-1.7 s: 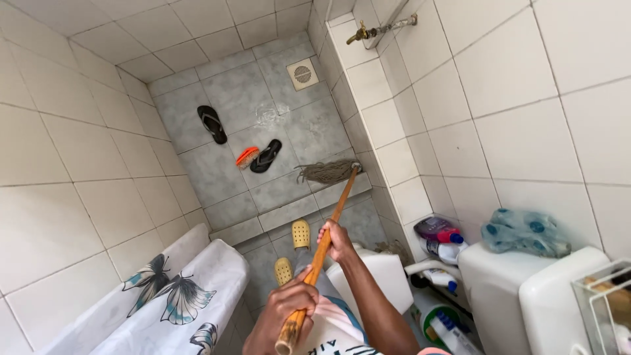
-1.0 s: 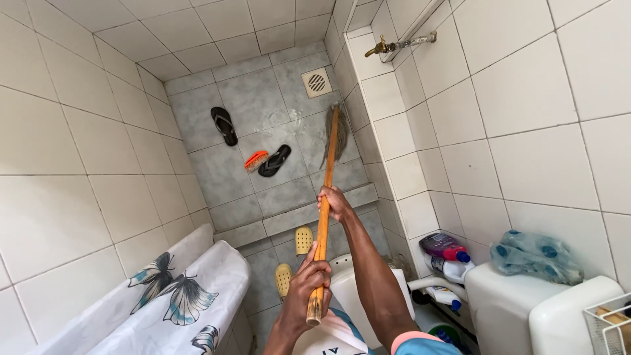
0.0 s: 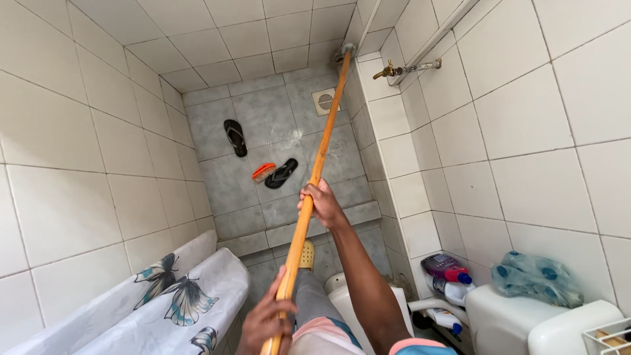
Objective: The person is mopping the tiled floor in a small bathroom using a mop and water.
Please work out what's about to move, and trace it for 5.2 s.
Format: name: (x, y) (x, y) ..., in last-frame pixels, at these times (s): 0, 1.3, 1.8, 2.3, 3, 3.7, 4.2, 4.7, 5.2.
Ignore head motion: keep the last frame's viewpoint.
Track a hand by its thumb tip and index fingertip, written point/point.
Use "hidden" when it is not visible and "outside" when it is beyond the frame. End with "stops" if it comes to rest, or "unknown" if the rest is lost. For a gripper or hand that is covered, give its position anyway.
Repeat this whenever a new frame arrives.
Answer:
string mop with wooden handle: (315, 177) (314, 203) (313, 224) (301, 215) (279, 224) (278, 216) (284, 244) (293, 221) (289, 231)
right hand: (305, 187)/(307, 183) (328, 159)/(313, 163) (314, 188)/(311, 192) (296, 209)/(296, 211) (280, 237)/(265, 244) (289, 169)/(279, 172) (296, 175)/(299, 175) (306, 175)/(305, 185) (294, 179)/(295, 183)

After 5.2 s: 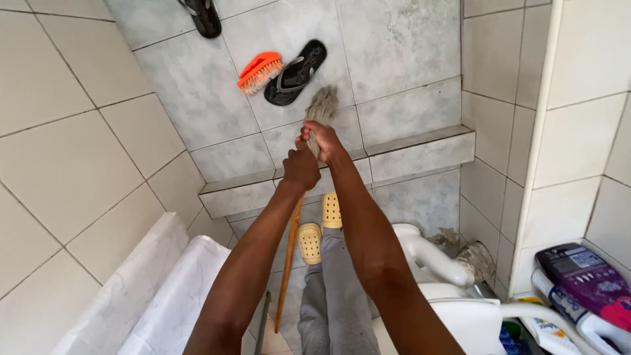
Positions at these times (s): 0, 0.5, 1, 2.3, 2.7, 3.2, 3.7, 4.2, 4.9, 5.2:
string mop with wooden handle: (295, 219) (280, 262) (288, 214) (289, 215) (303, 227) (277, 263) (290, 217) (290, 233) (283, 197) (289, 221)
left hand: (319, 168)/(301, 146) (315, 156)/(299, 136) (315, 153)/(317, 143) (336, 168)/(320, 154) (332, 155)/(330, 167) (342, 181)/(333, 187) (331, 187)/(326, 172) (323, 160)/(335, 182) (345, 164)/(327, 157) (334, 188)/(324, 156)
right hand: (305, 118)/(307, 126) (312, 113)/(325, 118) (334, 122)/(313, 134) (310, 122)/(344, 126) (354, 124)/(316, 123) (325, 122)/(327, 126) (316, 127)/(349, 123) (363, 117)/(311, 109) (328, 113)/(343, 109) (314, 114)/(344, 125)

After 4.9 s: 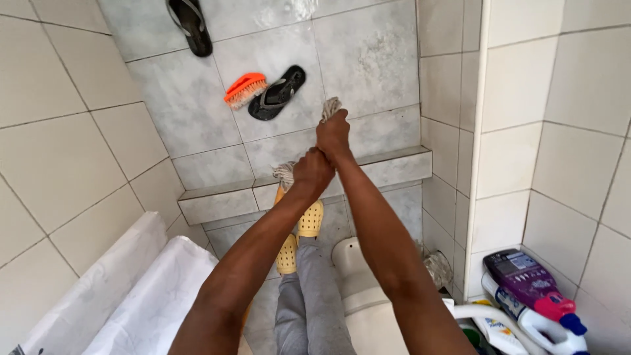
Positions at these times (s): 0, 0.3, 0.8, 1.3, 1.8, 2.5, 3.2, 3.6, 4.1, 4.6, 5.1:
string mop with wooden handle: (281, 192) (288, 210) (297, 235) (287, 243) (282, 212) (290, 272) (284, 219) (279, 215) (280, 256) (230, 327) (273, 220)
left hand: (336, 162)/(320, 157) (329, 177)/(320, 153) (326, 168)/(335, 177) (332, 180)/(338, 195) (334, 178)/(318, 171) (321, 197)/(323, 225) (343, 193)/(338, 193) (333, 171)/(319, 174) (304, 186)/(276, 180) (223, 237)/(224, 231) (114, 156)/(122, 143)
right hand: (321, 121)/(333, 118) (310, 121)/(334, 132) (358, 111)/(313, 100) (336, 121)/(326, 142) (317, 122)/(319, 146) (338, 176)/(323, 179) (338, 133)/(337, 147) (332, 126)/(327, 146) (323, 81)/(309, 71) (346, 151)/(356, 98) (262, 241)/(262, 224)

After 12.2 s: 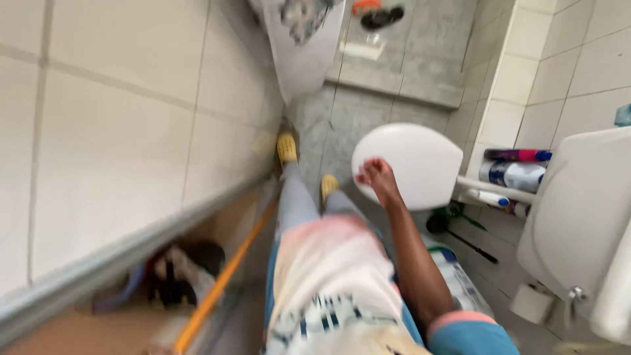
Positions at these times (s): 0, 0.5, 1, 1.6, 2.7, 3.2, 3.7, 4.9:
string mop with wooden handle: hidden (242, 249) (281, 242) (297, 272) (360, 265) (381, 254) (381, 294) (341, 246)
right hand: (367, 164)/(367, 163) (240, 223)/(242, 230) (283, 219)/(281, 221) (306, 241)/(303, 244) (364, 236)/(361, 237) (378, 224)/(376, 226) (364, 267)/(363, 269) (331, 226)/(330, 228)

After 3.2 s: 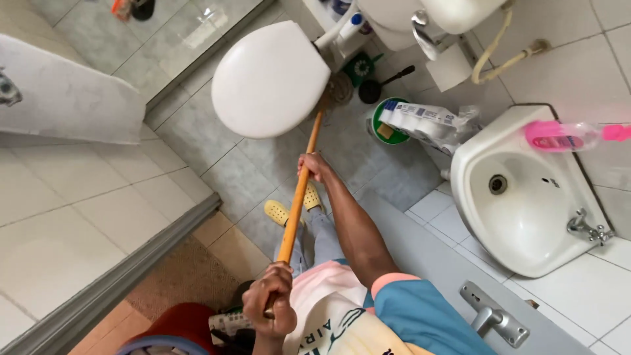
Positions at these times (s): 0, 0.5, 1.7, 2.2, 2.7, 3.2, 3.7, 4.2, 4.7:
string mop with wooden handle: (301, 187) (342, 208) (281, 215) (367, 199) (362, 199) (354, 220) (394, 199) (386, 191) (356, 220)
left hand: (278, 293)/(282, 299) (312, 286)/(310, 287) (238, 318)/(250, 326) (349, 203)/(351, 206) (366, 221)/(366, 223) (359, 272)/(361, 272) (398, 211)/(402, 209) (409, 229)/(414, 226) (384, 279)/(379, 270)
right hand: (300, 162)/(300, 166) (338, 196)/(339, 198) (275, 206)/(277, 208) (367, 191)/(369, 191) (351, 193)/(351, 196) (343, 211)/(345, 214) (392, 189)/(392, 192) (367, 184)/(367, 187) (340, 216)/(342, 221)

